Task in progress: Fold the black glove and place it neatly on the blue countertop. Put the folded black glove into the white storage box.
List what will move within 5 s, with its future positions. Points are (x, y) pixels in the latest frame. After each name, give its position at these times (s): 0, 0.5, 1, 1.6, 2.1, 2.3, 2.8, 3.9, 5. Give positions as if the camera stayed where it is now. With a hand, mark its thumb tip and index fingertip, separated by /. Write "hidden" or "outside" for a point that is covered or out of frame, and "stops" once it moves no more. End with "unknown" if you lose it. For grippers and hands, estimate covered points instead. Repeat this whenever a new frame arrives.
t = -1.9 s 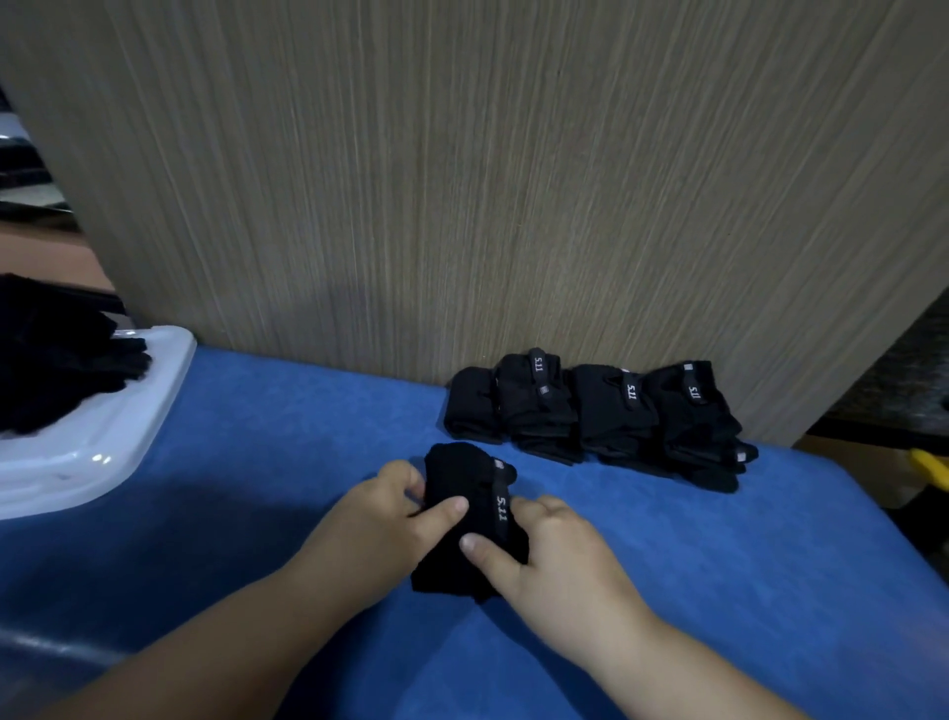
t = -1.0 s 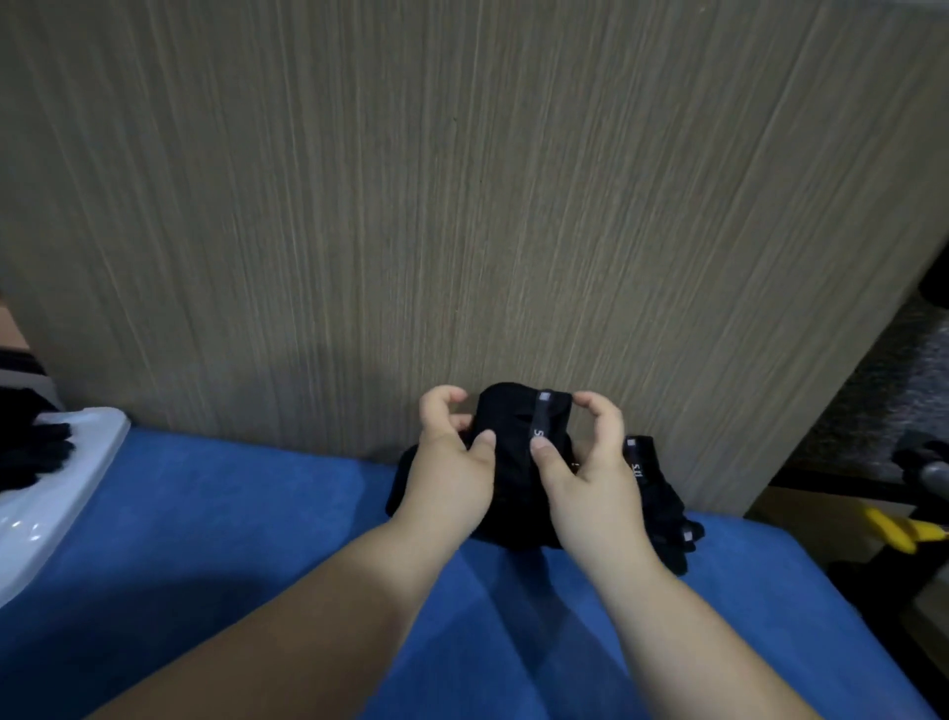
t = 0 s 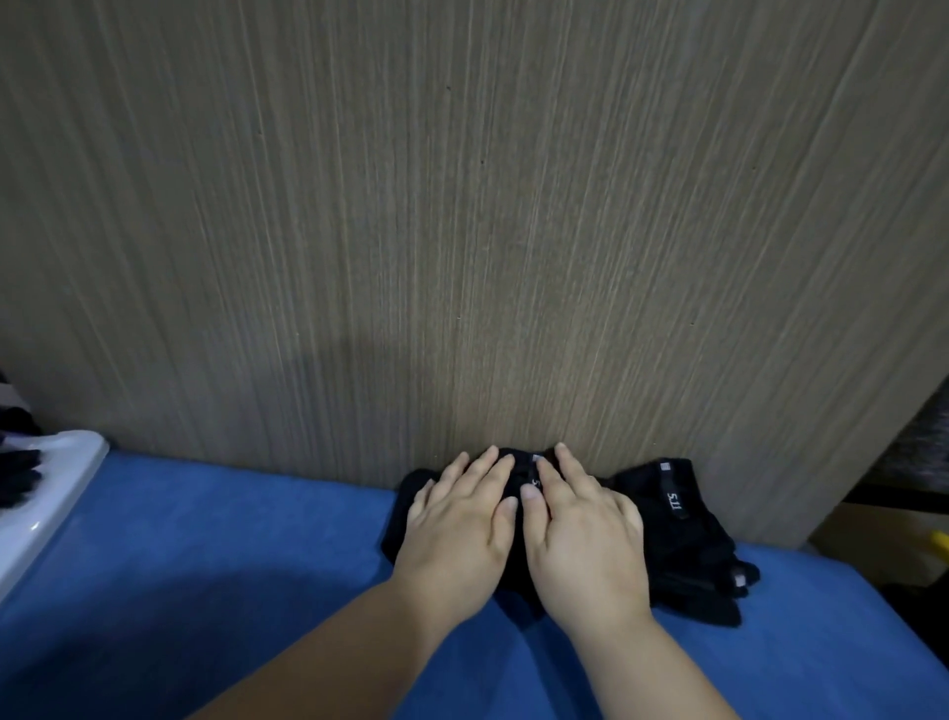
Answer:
left hand: (507, 489)/(510, 442) (509, 485)/(507, 445) (392, 505)/(398, 480) outside outside outside outside outside (178, 518)/(157, 462)
right hand: (536, 489)/(535, 450) (539, 487)/(538, 447) (456, 494)/(452, 486) (66, 674)/(91, 629) outside outside outside outside (250, 480)/(228, 468)

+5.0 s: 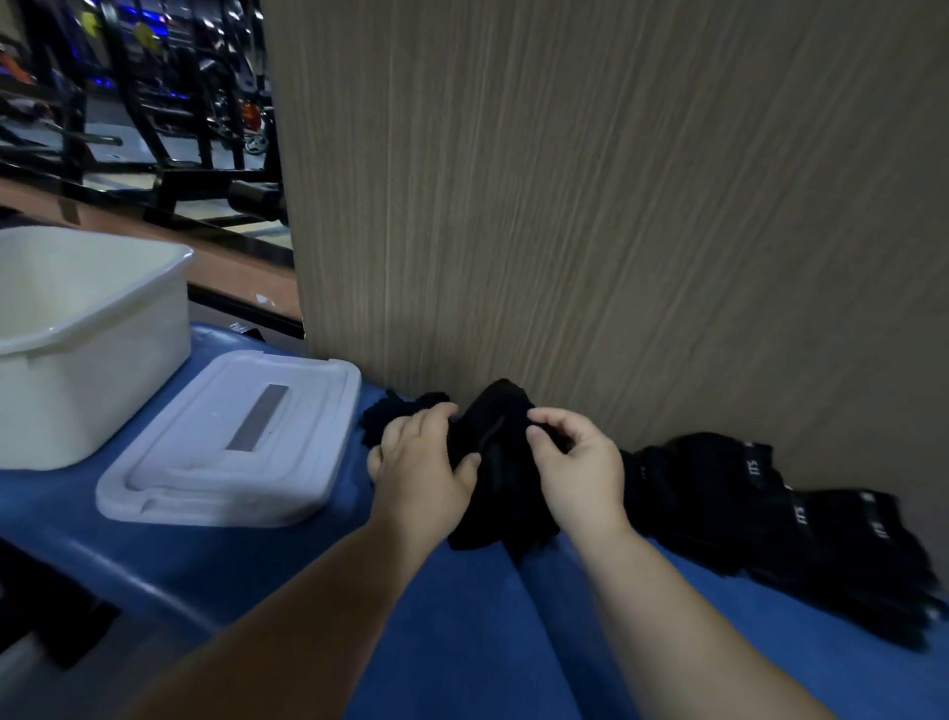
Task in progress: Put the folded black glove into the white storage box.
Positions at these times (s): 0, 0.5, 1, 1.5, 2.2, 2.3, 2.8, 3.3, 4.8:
black fingerless glove with logo: (501, 457) (689, 636) (696, 711) (681, 678) (679, 672) (679, 685) (681, 676) (683, 686) (655, 682)
left hand: (475, 443)/(456, 398) (668, 542)/(609, 499) (660, 602)/(667, 595) (656, 612)/(615, 609) (674, 650)/(650, 603) (675, 667)/(651, 624) (681, 673)/(639, 642) (698, 651)/(654, 642) (648, 660)/(640, 582)
right hand: (530, 427)/(523, 415) (700, 551)/(697, 521) outside/(730, 696) (748, 669)/(755, 658) (745, 640)/(767, 568) (749, 611)/(768, 568) (724, 638)/(749, 567) (731, 621)/(737, 591) (661, 673)/(654, 586)

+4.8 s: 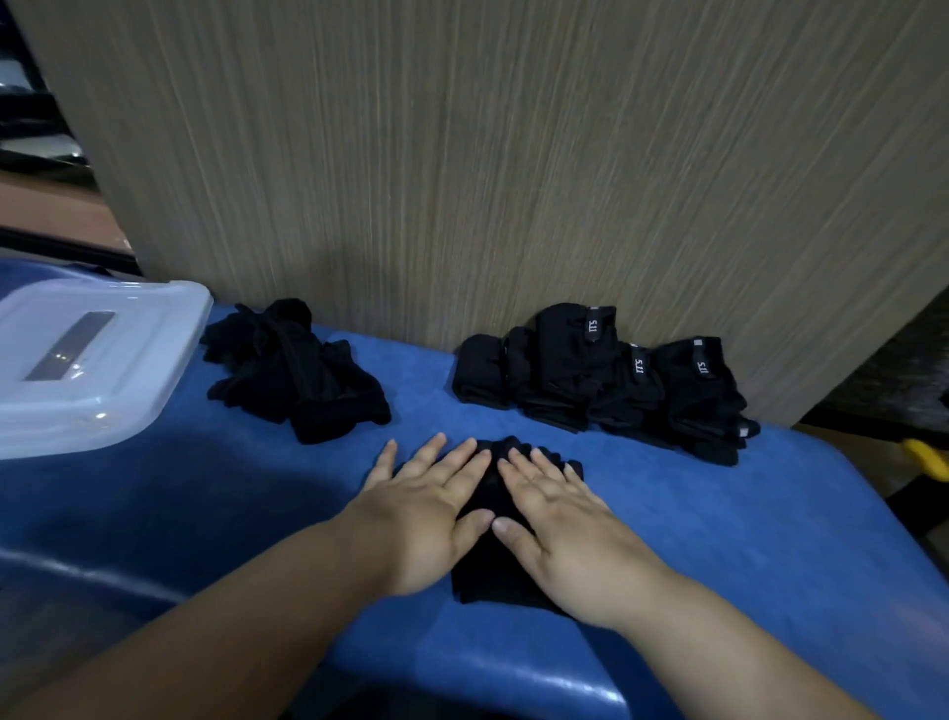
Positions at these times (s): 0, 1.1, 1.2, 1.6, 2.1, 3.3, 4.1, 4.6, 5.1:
black fingerless glove with logo: (504, 527) (660, 498) (660, 498) (660, 498) (660, 498) (660, 498) (648, 535) (644, 532) (653, 513)
black fingerless glove: (323, 383) (323, 383) (323, 383) (315, 391) (406, 480) (511, 514) (542, 522) (553, 511) (565, 508)
left hand: (486, 506)/(488, 444) (352, 411)/(326, 418) (321, 414)/(295, 412) (300, 410)/(280, 395) (390, 453)/(362, 470) (484, 482)/(513, 412) (533, 504)/(563, 455) (564, 515)/(581, 463) (576, 502)/(591, 471)
right hand: (492, 513)/(497, 444) (424, 430)/(415, 413) (379, 401)/(387, 380) (360, 404)/(372, 371) (437, 498)/(442, 467) (522, 514)/(515, 449) (665, 471)/(676, 481) (673, 519)/(683, 533) (640, 437)/(633, 463)

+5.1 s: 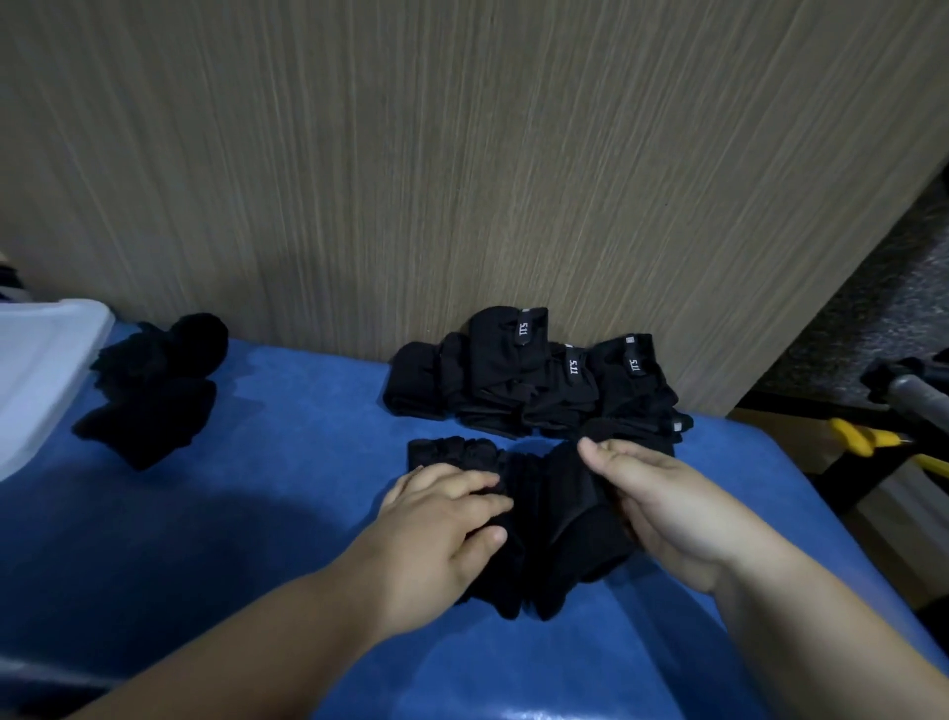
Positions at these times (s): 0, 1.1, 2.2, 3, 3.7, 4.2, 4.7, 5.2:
black fingerless glove with logo: (586, 520) (465, 511) (454, 479) (456, 476) (451, 493) (448, 500) (433, 504) (445, 512)
black fingerless glove: (497, 523) (410, 575) (418, 554) hidden hidden hidden hidden hidden
left hand: (507, 516)/(524, 480) (423, 489)/(443, 433) (405, 560)/(436, 498) (409, 461)/(387, 500) (408, 475)/(397, 443) (431, 510)/(439, 430) (403, 498)/(401, 427) (417, 465)/(370, 502)
right hand: (561, 445)/(564, 469) (486, 526)/(476, 498) (491, 503)/(476, 502) (458, 480)/(465, 461) (468, 464)/(475, 414) (446, 488)/(448, 439) (447, 481)/(450, 452) (441, 505)/(463, 501)

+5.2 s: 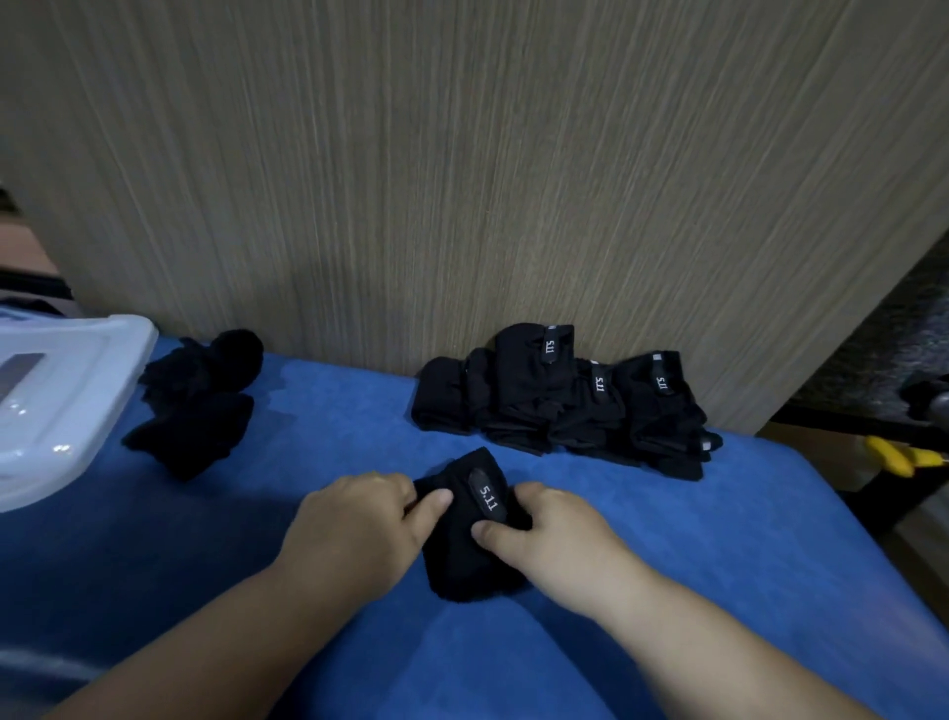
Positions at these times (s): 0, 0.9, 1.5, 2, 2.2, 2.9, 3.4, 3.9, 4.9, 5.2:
black fingerless glove with logo: (472, 527) (586, 358) (598, 380) (593, 378) (592, 381) (601, 372) (616, 372) stops
black fingerless glove: (191, 432) (191, 432) (191, 432) (191, 432) (191, 432) (191, 432) (191, 432) (228, 440) (463, 504) (474, 505)
left hand: (447, 482)/(401, 517) (579, 343)/(545, 320) (593, 363)/(588, 321) (593, 368)/(588, 333) (595, 372)/(586, 336) (567, 368)/(558, 327) (262, 434)/(248, 411) (218, 460)/(201, 423) (437, 519)/(444, 483) (445, 519)/(436, 501)
right hand: (470, 522)/(490, 517) (619, 360)/(646, 323) (639, 360)/(654, 342) (626, 374)/(624, 360) (620, 382)/(621, 360) (620, 363)/(610, 353) (372, 484)/(360, 455) (200, 414)/(226, 384) (478, 510)/(490, 500) (494, 551)/(494, 499)

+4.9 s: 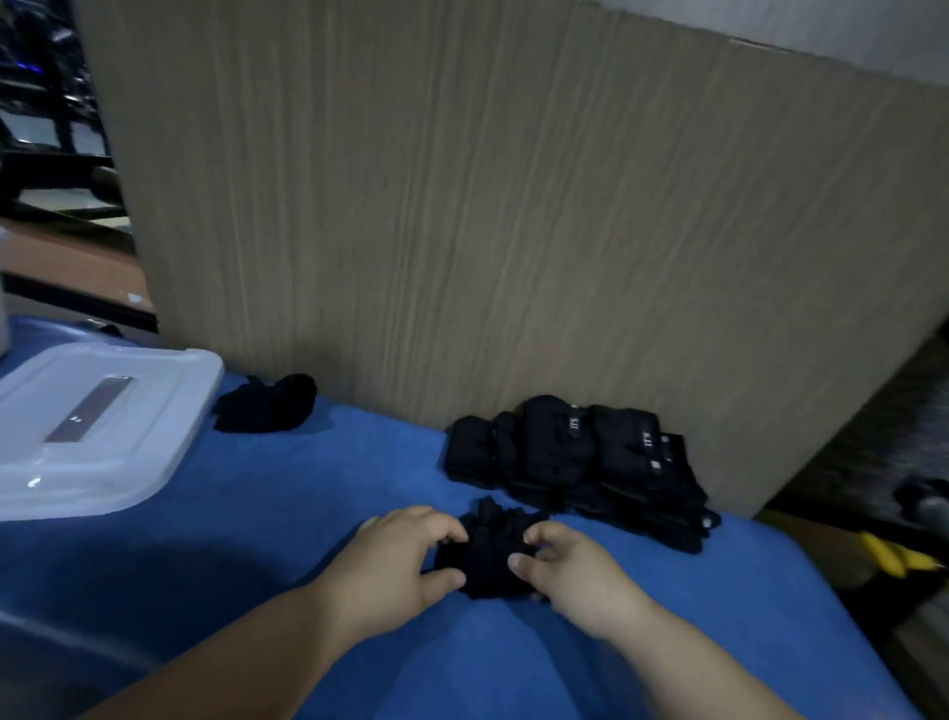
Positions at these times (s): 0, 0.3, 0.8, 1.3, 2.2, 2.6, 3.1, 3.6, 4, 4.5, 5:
black fingerless glove: (489, 552) (499, 555) (483, 559) (481, 566) (476, 529) (488, 541) (476, 542) (484, 547) (475, 572) (492, 579) (487, 580)
left hand: (471, 561)/(478, 530) (476, 563)/(470, 546) (442, 582)/(471, 543) (436, 587)/(451, 569) (433, 538)/(410, 547) (480, 561)/(463, 551) (448, 543)/(430, 542) (477, 545)/(418, 552) (430, 562)/(483, 517) (462, 572)/(493, 538) (498, 599)/(495, 527)
right hand: (504, 559)/(515, 551) (517, 598)/(518, 550) (501, 594)/(516, 567) (510, 619)/(514, 579) (517, 553)/(547, 576) (519, 554)/(524, 548) (501, 561)/(519, 553) (519, 579)/(527, 569) (516, 599)/(521, 583) (520, 652)/(558, 634) (496, 589)/(501, 522)

